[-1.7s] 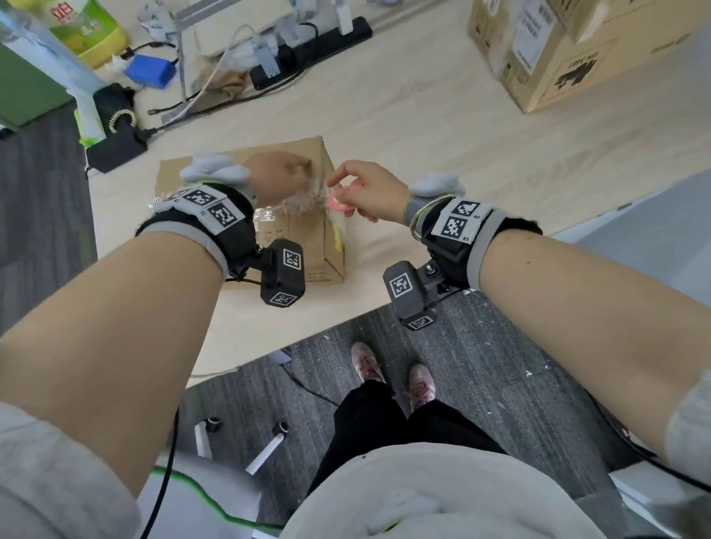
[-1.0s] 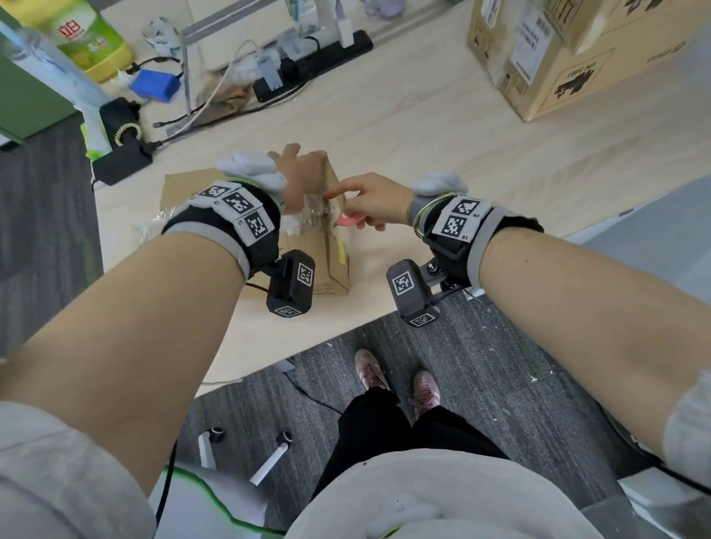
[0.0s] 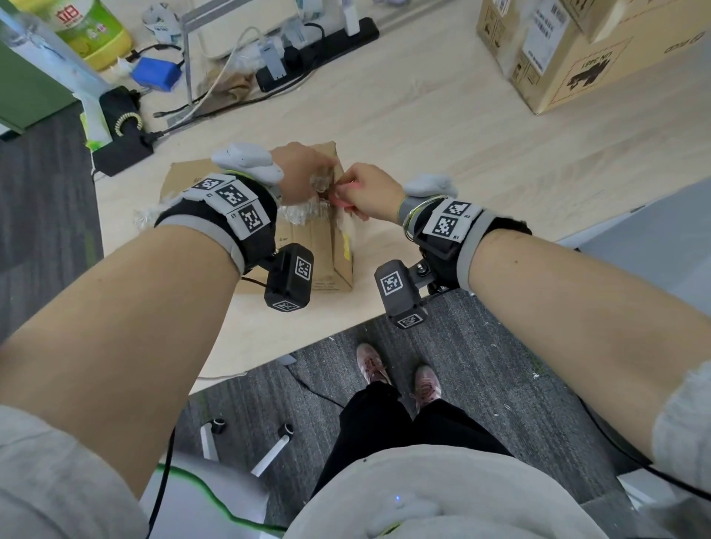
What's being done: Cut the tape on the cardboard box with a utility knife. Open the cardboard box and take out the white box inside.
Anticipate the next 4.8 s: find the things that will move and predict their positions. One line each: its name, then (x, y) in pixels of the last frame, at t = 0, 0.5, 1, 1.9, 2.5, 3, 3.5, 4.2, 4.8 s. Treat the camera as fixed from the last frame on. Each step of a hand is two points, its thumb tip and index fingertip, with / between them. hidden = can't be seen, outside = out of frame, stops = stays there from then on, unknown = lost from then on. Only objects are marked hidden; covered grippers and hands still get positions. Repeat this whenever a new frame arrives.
brown cardboard box: (261, 220) (259, 217) (255, 214) (252, 219) (255, 224) (283, 206) (294, 221) (305, 232) (305, 210)
small pink utility knife: (342, 197) (342, 208) (423, 195) (429, 210) (433, 219) stops
left hand: (308, 176)/(335, 156) (309, 170)/(323, 157) (333, 161)/(314, 148) (258, 173)/(241, 158) (167, 166)/(178, 198) (250, 278)/(242, 254) (249, 280)/(251, 269) (240, 223)/(244, 203) (205, 143)/(201, 133)
right hand: (346, 191)/(345, 205) (347, 202)/(344, 205) (431, 187)/(427, 191) (297, 174)/(295, 156) (277, 215)/(265, 187) (296, 253)/(326, 223) (339, 248)/(331, 228) (320, 198)/(325, 197) (268, 100)/(269, 84)

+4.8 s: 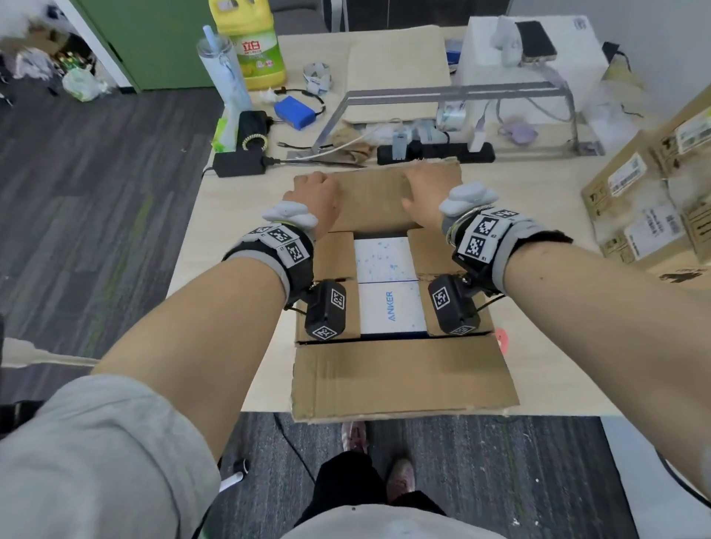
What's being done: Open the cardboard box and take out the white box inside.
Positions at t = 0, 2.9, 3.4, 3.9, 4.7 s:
brown cardboard box: (391, 291) hidden hidden (421, 295) (421, 295)
white and blue Anker box: (392, 307) (392, 307) (392, 307) (448, 326) (424, 324)

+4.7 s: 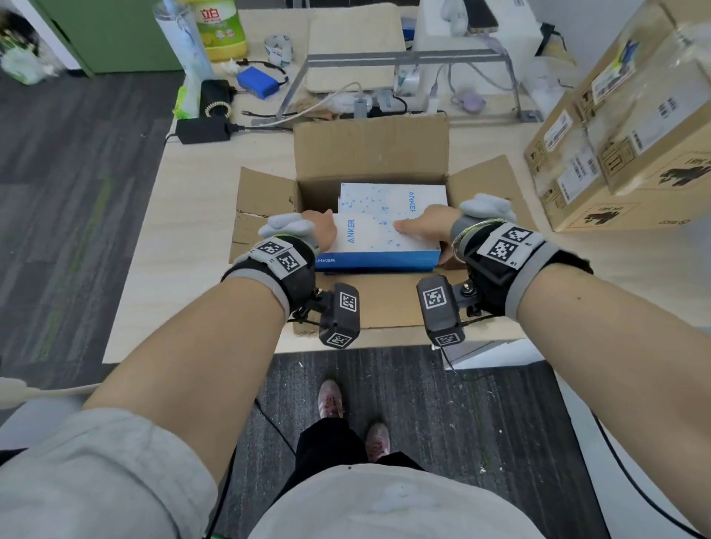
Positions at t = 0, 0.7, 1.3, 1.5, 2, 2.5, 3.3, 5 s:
white and blue Anker box: (378, 240) (275, 137) (204, 121) (204, 141) (201, 144) (201, 137) stops
left hand: (326, 216)/(318, 230) (208, 103)/(205, 125) (165, 105)/(159, 127) (170, 131)/(167, 154) (167, 140)/(159, 153) (165, 123)/(151, 123) (261, 104)/(261, 121) (335, 183)/(328, 200)
right hand: (394, 223)/(420, 222) (290, 109)/(323, 123) (223, 103)/(260, 117) (224, 127)/(260, 130) (218, 133)/(247, 139) (219, 122)/(255, 140) (304, 106)/(305, 120) (408, 181)/(426, 195)

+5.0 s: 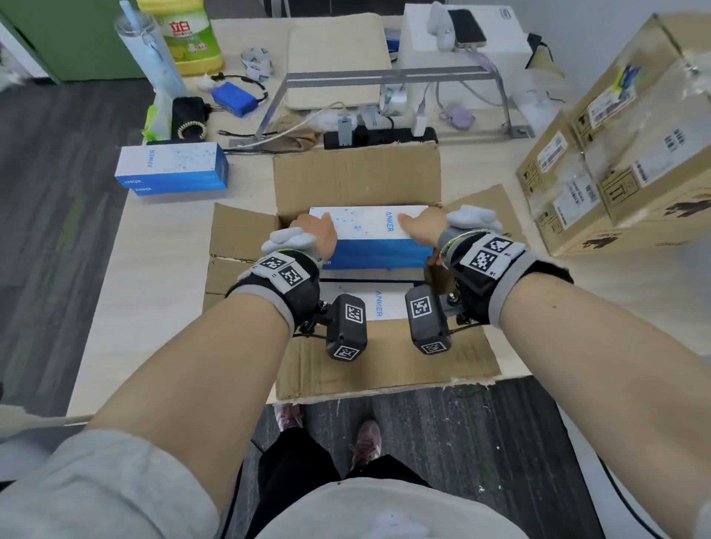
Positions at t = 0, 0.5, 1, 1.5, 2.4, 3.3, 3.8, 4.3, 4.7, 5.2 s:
white and blue Anker box: (372, 235) (276, 177) (158, 164) (164, 202) (173, 197) stops
white and blue Anker box: (372, 302) (372, 302) (372, 302) (372, 302) (372, 302) (372, 302) (368, 303) (373, 278) (375, 255) (374, 253)
left hand: (321, 219)/(315, 235) (209, 158)/(211, 185) (98, 155)/(93, 171) (112, 204)/(116, 211) (103, 141)/(105, 154) (320, 246)/(317, 246) unknown
right hand: (400, 214)/(419, 226) (307, 147)/(338, 160) (183, 149)/(221, 168) (185, 192)/(208, 208) (206, 153)/(215, 160) (402, 254)/(413, 266) (394, 302)/(411, 299) (401, 270)/(421, 266) (396, 254)/(421, 258) (393, 248)/(418, 254)

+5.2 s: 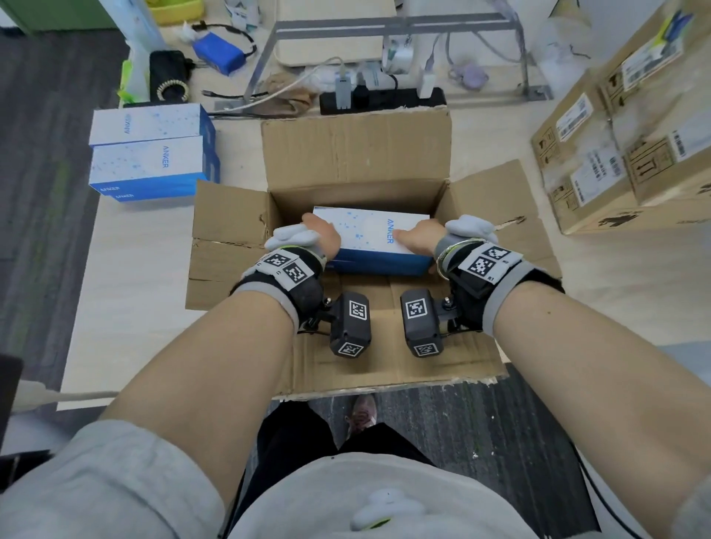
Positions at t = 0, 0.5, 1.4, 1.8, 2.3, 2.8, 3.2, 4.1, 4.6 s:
white and blue Anker box: (372, 232) (340, 198) (138, 94) (138, 100) (144, 109) (135, 97) (140, 150) (143, 148) (133, 154)
white and blue Anker box: (375, 264) (338, 240) (139, 133) (134, 128) (138, 133) (135, 111) stops
left hand: (329, 226)/(313, 226) (274, 177)/(263, 189) (63, 75)/(43, 94) (73, 90)/(59, 107) (80, 97)/(61, 104) (56, 92)/(52, 98) (50, 138)/(44, 147) (88, 122)/(70, 98) (251, 145)/(239, 171)
right hand: (393, 228)/(420, 233) (364, 193)/(383, 203) (141, 76)/(197, 93) (147, 79)/(193, 83) (152, 91)/(198, 95) (146, 77)/(183, 83) (161, 126)/(189, 125) (174, 95)/(192, 98) (342, 111)/(342, 108)

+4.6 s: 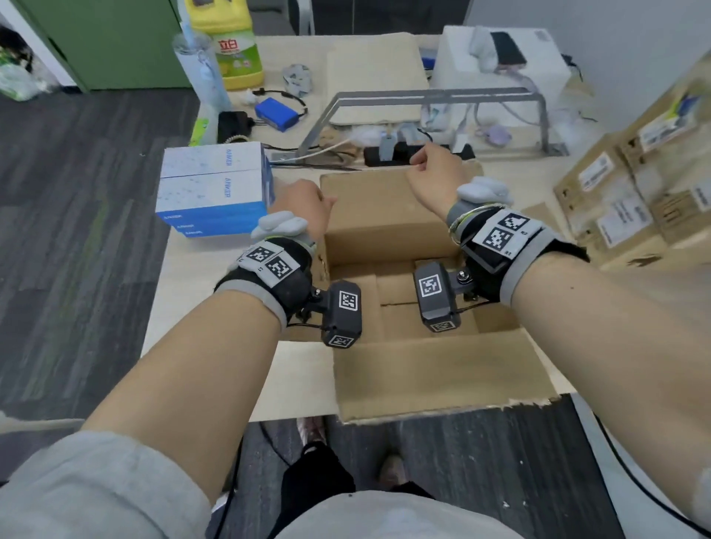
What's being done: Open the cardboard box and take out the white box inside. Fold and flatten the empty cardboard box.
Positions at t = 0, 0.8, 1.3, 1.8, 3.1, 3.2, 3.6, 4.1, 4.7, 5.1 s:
brown cardboard box: (417, 295) (408, 294) (433, 265) (479, 167) (435, 284) (428, 286) (426, 293) (411, 287) (439, 294) (444, 298)
small pink utility knife: hidden hidden hidden (526, 356) hidden hidden (519, 342) (504, 330) (574, 280) (502, 276)
left hand: (331, 192)/(316, 213) (332, 216)/(317, 235) (354, 184)/(330, 208) (354, 155)/(323, 178) (441, 244)/(407, 214) (445, 259)/(416, 231) (440, 274)/(412, 264) (432, 294)/(407, 270) (464, 305)/(444, 270) (454, 316)/(429, 262)
right hand: (416, 166)/(412, 163) (459, 204)/(472, 216) (511, 172)/(526, 203) (570, 158)/(588, 196) (491, 335)/(495, 317) (502, 341)/(497, 310) (489, 338)/(501, 317) (497, 331)/(505, 323) (567, 278)/(566, 268) (487, 269)/(478, 265)

